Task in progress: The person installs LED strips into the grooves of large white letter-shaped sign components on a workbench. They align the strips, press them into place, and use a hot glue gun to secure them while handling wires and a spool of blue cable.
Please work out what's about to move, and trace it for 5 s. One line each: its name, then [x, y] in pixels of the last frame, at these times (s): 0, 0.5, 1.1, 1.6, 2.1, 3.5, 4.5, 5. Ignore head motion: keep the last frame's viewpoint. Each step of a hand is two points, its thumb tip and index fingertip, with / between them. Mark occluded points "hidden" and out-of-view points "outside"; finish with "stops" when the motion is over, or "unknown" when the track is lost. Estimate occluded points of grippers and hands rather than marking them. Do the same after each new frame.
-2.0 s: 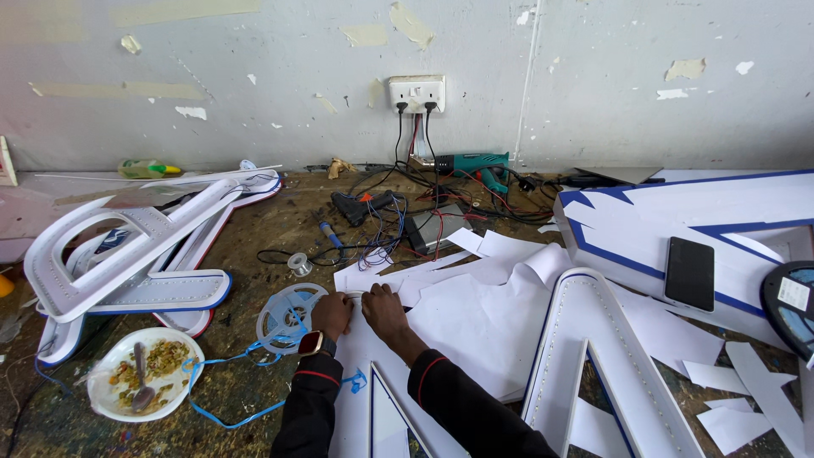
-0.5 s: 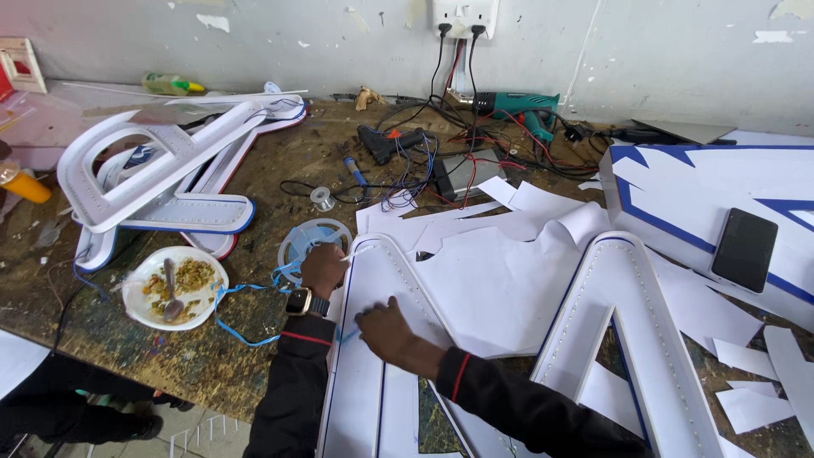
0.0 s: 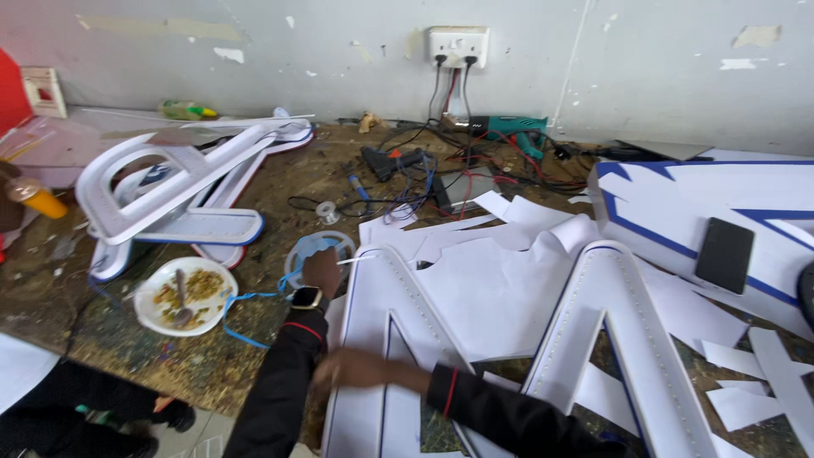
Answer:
white LED strip with blue backing: [351, 261] [350, 259] [326, 297] [330, 314] [286, 274] [310, 274] [325, 282] [340, 278]
round plastic LED strip reel: [319, 260] [319, 260] [319, 260] [287, 358] [283, 340] [266, 264] stops
left hand: [341, 266]/[338, 267] [341, 263]/[336, 273] [309, 322]/[306, 343] [292, 390]/[294, 390] [254, 329]/[268, 354] unknown
right hand: [313, 380]/[300, 387] [365, 263]/[361, 245] [365, 267]/[354, 249] [363, 267]/[353, 247] [343, 265]/[353, 250] [359, 250]/[360, 249] [364, 259]/[357, 245] [363, 261]/[354, 250]

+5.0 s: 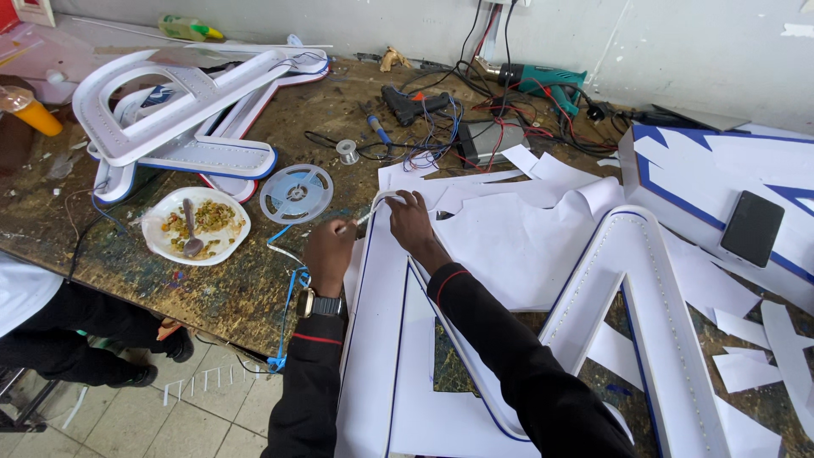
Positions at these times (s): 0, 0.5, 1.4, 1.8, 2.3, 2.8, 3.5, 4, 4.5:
white LED strip with blue backing: [362, 220] [367, 252] [361, 289] [359, 294] [359, 315] [357, 320] [352, 324] [342, 333] [353, 335]
left hand: [354, 221]/[355, 233] [366, 260]/[370, 273] [345, 372]/[339, 382] [338, 394]/[330, 399] [351, 416]/[344, 436] [347, 430]/[346, 433] [337, 457]/[324, 423] outside/[309, 444] outside
right hand: [386, 205]/[377, 193] [383, 209]/[374, 200] [371, 199]/[374, 198] [370, 201]/[374, 196] [370, 202]/[374, 197] [368, 205]/[372, 199] [370, 205]/[372, 199] stops

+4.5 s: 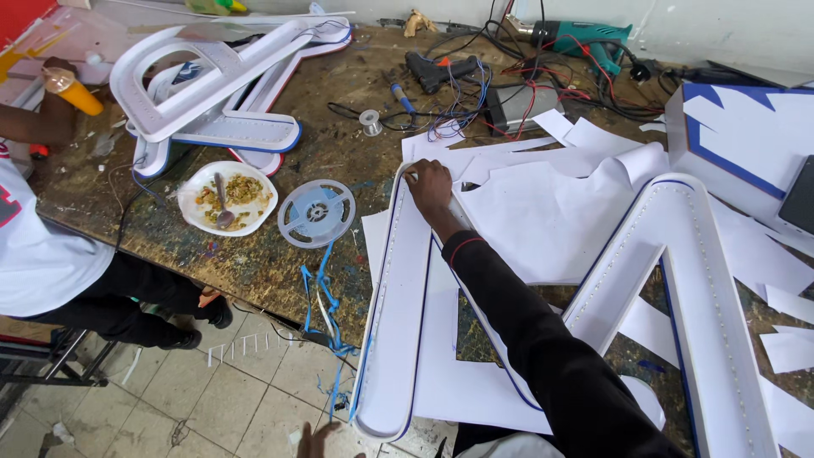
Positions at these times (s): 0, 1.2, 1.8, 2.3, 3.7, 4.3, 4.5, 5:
white LED strip with blue backing: [378, 305] [376, 307] [376, 297] [377, 305] [386, 293] [391, 286] [388, 281] [391, 290]
left hand: outside/[340, 429] [352, 453]/[340, 433] [360, 378]/[364, 370] unknown

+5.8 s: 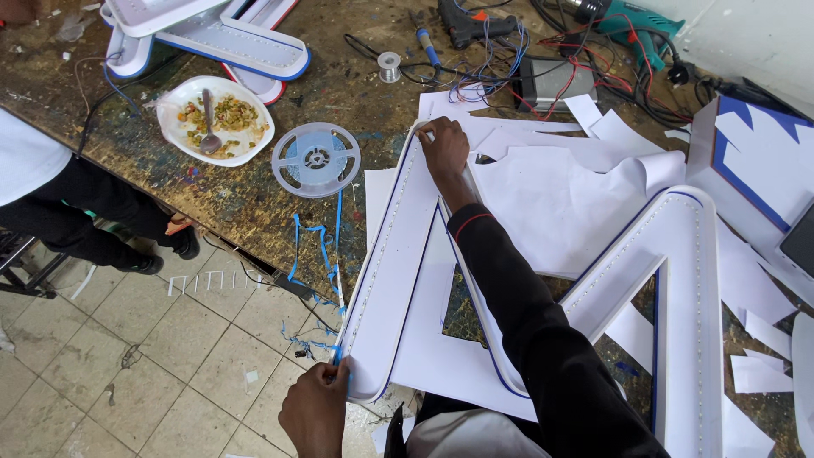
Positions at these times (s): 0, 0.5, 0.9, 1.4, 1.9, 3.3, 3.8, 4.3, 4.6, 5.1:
white LED strip with blue backing: [375, 261] [375, 262] [373, 259] [378, 267] [385, 253] [383, 290] [381, 279] [383, 274] [381, 285] [393, 284]
left hand: [346, 366]/[344, 387] [345, 366]/[343, 386] [347, 367]/[345, 380] [348, 365]/[348, 377] [354, 356]/[351, 378] [328, 382]/[337, 355] [337, 398]/[331, 375] [346, 386]/[351, 384] [339, 378]/[343, 368] [334, 216]/[321, 222]
right hand: [412, 128]/[417, 128] [411, 129]/[418, 128] [407, 130]/[409, 132] [384, 222]/[393, 188] [370, 414]/[363, 341] outside unknown

